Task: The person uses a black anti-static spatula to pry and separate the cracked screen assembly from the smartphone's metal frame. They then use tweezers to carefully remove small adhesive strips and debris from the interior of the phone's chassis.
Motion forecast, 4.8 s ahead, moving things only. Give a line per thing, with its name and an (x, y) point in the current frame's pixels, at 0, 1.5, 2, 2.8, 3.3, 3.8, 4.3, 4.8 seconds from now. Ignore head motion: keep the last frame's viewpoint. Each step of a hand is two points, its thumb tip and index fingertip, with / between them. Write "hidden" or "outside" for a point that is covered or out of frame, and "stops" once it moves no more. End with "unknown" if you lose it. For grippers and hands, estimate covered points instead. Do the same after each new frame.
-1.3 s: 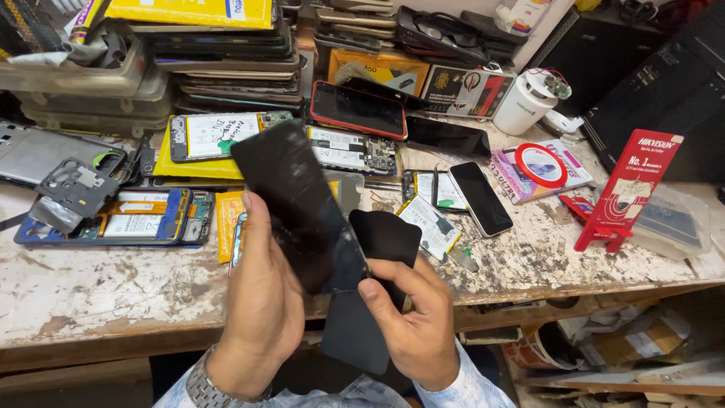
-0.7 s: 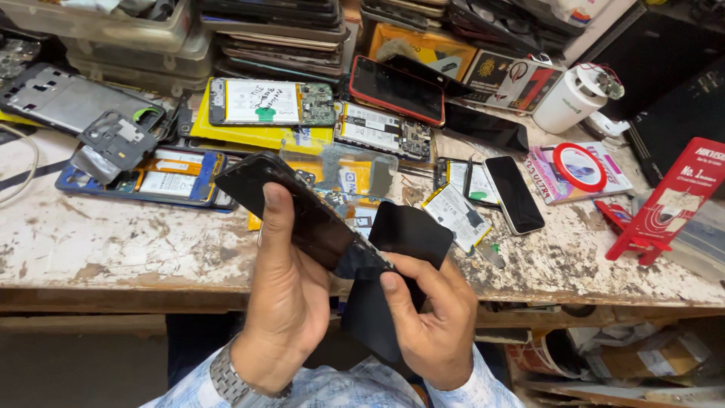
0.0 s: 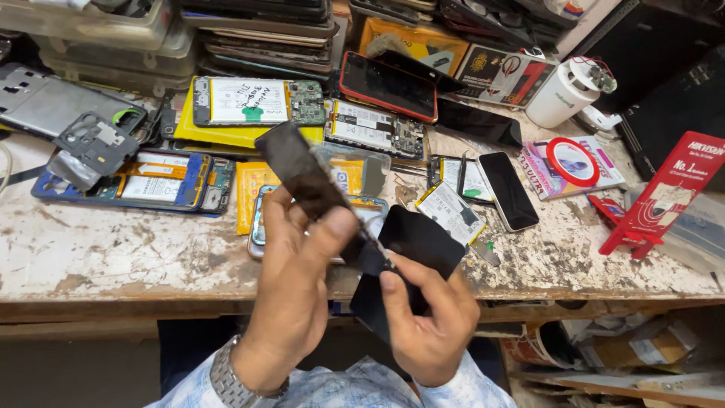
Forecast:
smartphone with cracked screen: (319, 197) (324, 194) (318, 184) (316, 188) (309, 189) (316, 189) (380, 224) (344, 211)
black anti-static plastic sheet: (408, 275) (461, 279) (455, 277) (450, 278) (453, 286) (450, 284) (461, 281) (472, 278)
left hand: (338, 215)/(312, 174) (351, 205)/(313, 153) (351, 201)/(305, 145) (359, 212)/(310, 171) (352, 221)/(283, 163) (360, 221)/(284, 166) (420, 258)/(357, 177) (369, 226)/(333, 166)
right hand: (388, 272)/(394, 254) (466, 246)/(480, 209) (438, 252)/(443, 242) (428, 258)/(432, 240) (437, 262)/(440, 247) (432, 266)/(433, 249) (414, 272)/(401, 255) (453, 253)/(456, 239)

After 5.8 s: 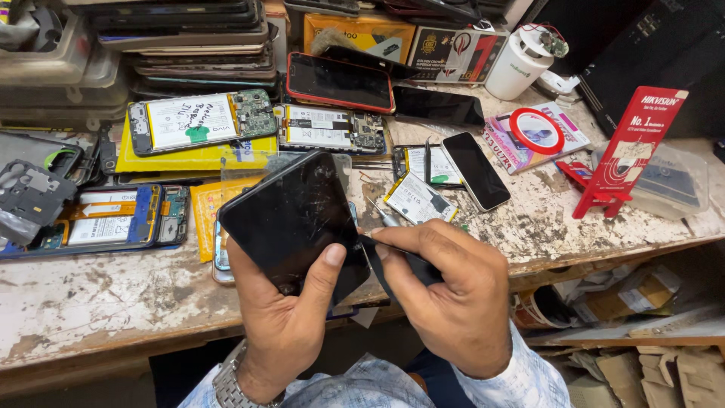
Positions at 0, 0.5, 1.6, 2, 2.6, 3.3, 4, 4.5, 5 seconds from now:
smartphone with cracked screen: (297, 229) (303, 231) (294, 239) (285, 212) (292, 185) (321, 190) (326, 204) (326, 208) (338, 198)
black anti-static plastic sheet: (412, 267) (407, 271) (404, 273) (462, 209) (444, 192) stops
left hand: (333, 254)/(275, 199) (332, 254)/(290, 206) (322, 255)/(284, 192) (298, 219)/(275, 161) (292, 189)/(273, 135) (301, 181)/(288, 138) (330, 204)/(325, 136) (329, 215)/(316, 136) (345, 198)/(315, 144)
right hand: (389, 252)/(383, 232) (384, 246)/(375, 232) (378, 253)/(368, 243) (436, 190)/(430, 173) (387, 229)/(380, 210) (393, 254)/(372, 241) (350, 317)/(373, 235) (367, 315)/(377, 261) (387, 296)/(370, 255)

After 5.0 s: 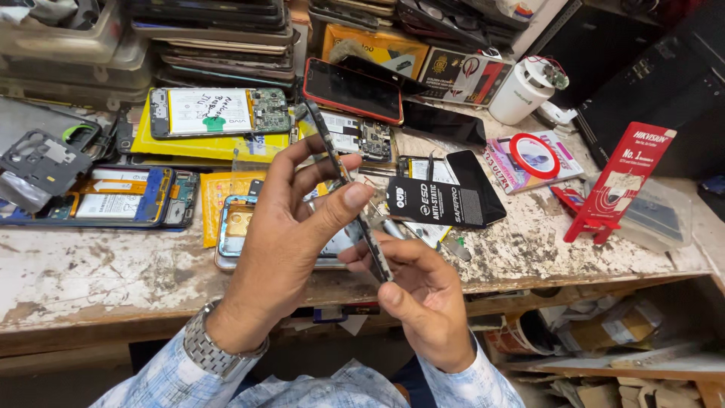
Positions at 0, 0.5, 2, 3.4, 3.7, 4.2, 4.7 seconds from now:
smartphone with cracked screen: (347, 193) (342, 189) (344, 198) (454, 276) (452, 295) (458, 285) (443, 270)
black anti-static plastic sheet: (444, 204) (444, 204) (444, 204) (444, 204) (444, 204) (468, 200) (424, 295)
left hand: (355, 191)/(329, 140) (348, 185)/(326, 142) (374, 258)/(329, 155) (409, 274)/(391, 224) (448, 198)/(450, 185) (469, 206)/(486, 188) (403, 289)/(432, 256)
right hand: (385, 289)/(371, 251) (382, 282)/(362, 250) (393, 281)/(381, 251) (491, 355)/(472, 326) (485, 371)/(471, 342) (492, 358)/(474, 332) (490, 338)/(471, 318)

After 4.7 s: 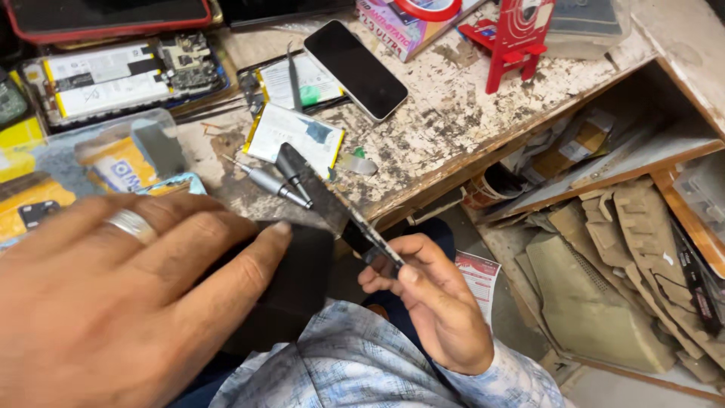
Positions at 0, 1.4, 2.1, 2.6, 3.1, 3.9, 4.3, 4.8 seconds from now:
smartphone with cracked screen: (338, 211) (329, 208) (325, 214) (322, 210) (318, 209) (319, 209) (319, 206) (285, 164)
black anti-static plastic sheet: (283, 286) (281, 234) (171, 203) (179, 221) (170, 267) (174, 264) (192, 255) (255, 170)
left hand: (241, 300)/(273, 232) (286, 276)/(294, 248) (287, 264)/(305, 229) (291, 270)/(308, 223) (311, 289)/(312, 226) (330, 286)/(313, 229) (325, 287)/(303, 244) (346, 262)/(321, 243)
right hand: (409, 272)/(387, 252) (407, 250)/(378, 236) (407, 249)/(378, 240) (406, 247)/(378, 236) (401, 246)/(374, 236) (402, 249)/(374, 239) (403, 254)/(378, 239) (415, 249)/(389, 218)

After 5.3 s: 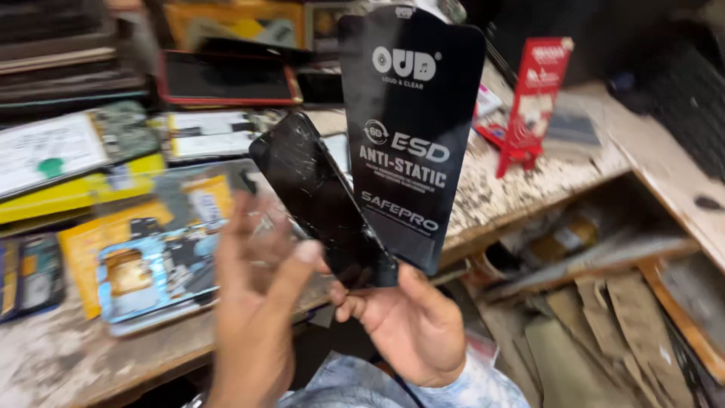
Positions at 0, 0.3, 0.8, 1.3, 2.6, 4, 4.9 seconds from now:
smartphone with cracked screen: (324, 202) (247, 206) (221, 223) (227, 220) (250, 209) (227, 220) (194, 219)
black anti-static plastic sheet: (408, 138) (364, 132) (381, 170) (378, 191) (381, 83) (327, 172) (293, 174)
left hand: (311, 249)/(249, 190) (279, 249)/(244, 195) (280, 284)/(205, 183) (300, 288)/(199, 186) (298, 276)/(199, 182) (229, 231)/(233, 196) (148, 186)/(196, 152)
right hand: (408, 265)/(349, 242) (339, 270)/(289, 270) (324, 252)/(320, 227) (301, 233)/(301, 214) (299, 160)/(292, 137) (290, 239)/(277, 224) (267, 253)/(266, 247)

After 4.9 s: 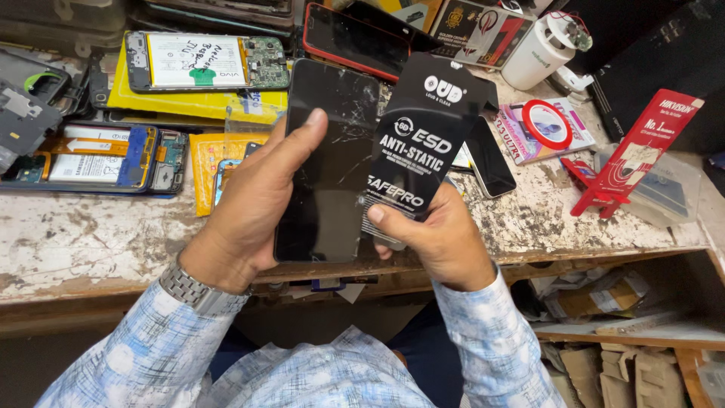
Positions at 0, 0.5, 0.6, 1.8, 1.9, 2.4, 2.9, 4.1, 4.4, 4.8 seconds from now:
smartphone with cracked screen: (327, 161) (317, 152) (306, 144) (291, 153) (289, 152) (320, 185) (342, 199) (345, 210) (345, 214) (348, 220)
black anti-static plastic sheet: (419, 147) (410, 164) (418, 165) (461, 210) (462, 213) (566, 140) (547, 145) (544, 123) (567, 144) (578, 136)
left hand: (313, 117)/(342, 102) (275, 86)/(336, 98) (264, 76)/(342, 112) (172, 95)/(334, 113) (170, 92)/(335, 112) (222, 128)/(363, 151) (259, 144)/(378, 170) (290, 159)/(377, 186) (297, 169)/(370, 169) (303, 174)/(380, 178)
right hand: (372, 212)/(370, 207) (361, 231)/(357, 195) (364, 227)/(361, 178) (380, 221)/(378, 199) (381, 230)/(379, 206) (450, 166)/(441, 151) (436, 161)/(433, 149) (440, 165)/(438, 141) (436, 167)/(436, 157) (439, 170)/(444, 163)

